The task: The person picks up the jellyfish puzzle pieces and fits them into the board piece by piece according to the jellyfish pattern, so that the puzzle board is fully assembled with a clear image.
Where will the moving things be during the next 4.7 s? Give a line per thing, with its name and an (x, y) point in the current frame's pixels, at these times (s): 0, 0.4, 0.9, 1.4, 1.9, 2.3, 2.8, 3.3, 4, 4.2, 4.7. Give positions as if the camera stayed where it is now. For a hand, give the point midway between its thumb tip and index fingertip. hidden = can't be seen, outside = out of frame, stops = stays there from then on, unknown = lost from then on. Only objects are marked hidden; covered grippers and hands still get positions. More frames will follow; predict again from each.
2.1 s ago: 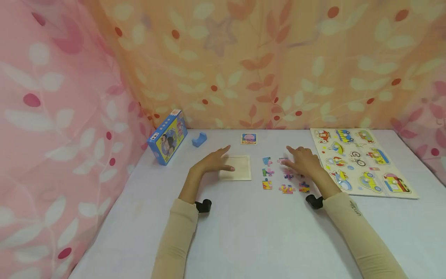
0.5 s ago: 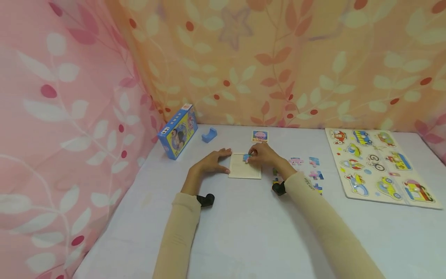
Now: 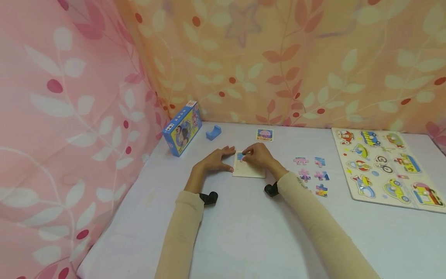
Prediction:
pink jellyfish head puzzle piece: (300, 161) (300, 161) (300, 161) (300, 161) (300, 161) (285, 156) (253, 154) (248, 157) stops
right hand: (242, 157) (242, 156) (272, 146) (306, 159) (304, 162) (289, 157) (258, 155) (252, 156) stops

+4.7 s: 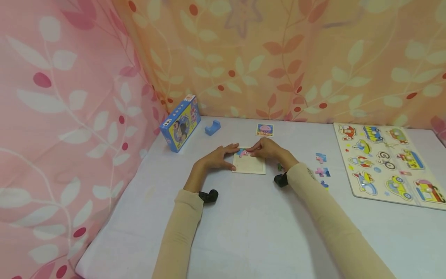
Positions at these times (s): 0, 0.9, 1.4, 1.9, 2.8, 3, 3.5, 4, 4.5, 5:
blue and pink corner puzzle piece: (321, 157) (321, 157) (322, 158) (313, 155) (261, 152) stops
right hand: (249, 153) (326, 156) (326, 159) (317, 154) (262, 154) (261, 153) (257, 153) (258, 154) (258, 154) (284, 157)

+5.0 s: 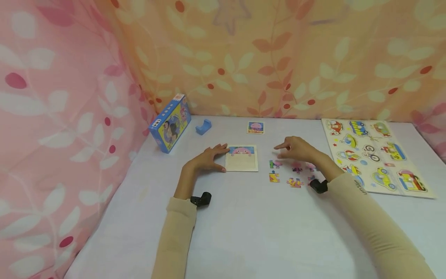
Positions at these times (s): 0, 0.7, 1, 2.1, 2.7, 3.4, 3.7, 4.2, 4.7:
green and pink edge puzzle piece: (275, 164) (274, 164) (255, 159) (232, 155) stops
pink jellyfish face puzzle piece: (297, 167) (297, 167) (297, 167) (297, 167) (297, 167) (297, 167) (297, 167) (297, 167) (288, 161)
right hand: (275, 154) (276, 165) (258, 160) (232, 156) (232, 157) (272, 149) (292, 167) (299, 169) (292, 162)

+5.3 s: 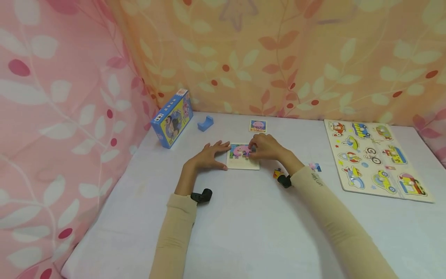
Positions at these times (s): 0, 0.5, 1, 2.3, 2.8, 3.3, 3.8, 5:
pink and dark blue edge puzzle piece: (315, 167) (315, 167) (315, 167) (315, 167) (314, 167) (313, 165) (265, 156) (251, 155)
right hand: (250, 153) (244, 153) (243, 156) (302, 155) (318, 169) (316, 167) (270, 156) (250, 155)

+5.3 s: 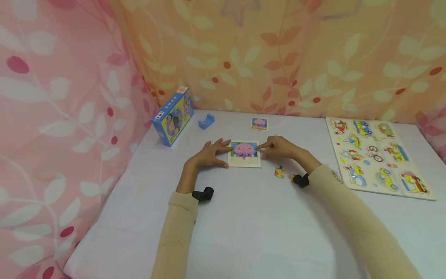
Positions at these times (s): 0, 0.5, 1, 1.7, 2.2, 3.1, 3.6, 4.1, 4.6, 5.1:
yellow and orange corner puzzle piece: (279, 172) (279, 172) (276, 171) (235, 160) stops
orange and pink tentacle puzzle piece: (297, 180) (297, 180) (297, 180) (297, 180) (297, 180) (297, 180) (297, 180) (297, 180) (296, 179) (281, 170)
right hand: (259, 153) (284, 176) (280, 174) (238, 161) (235, 160) (233, 161) (234, 160) (290, 165) (301, 181) (286, 170)

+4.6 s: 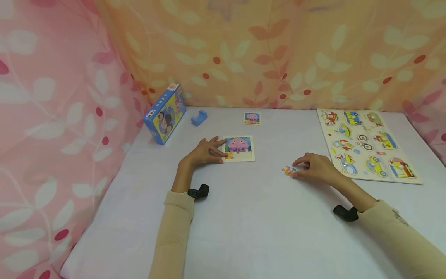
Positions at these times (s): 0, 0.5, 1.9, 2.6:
orange and pink tentacle puzzle piece: (289, 170) (275, 163) (237, 155) (238, 155)
right hand: (295, 172) (279, 163) (237, 156) (273, 147)

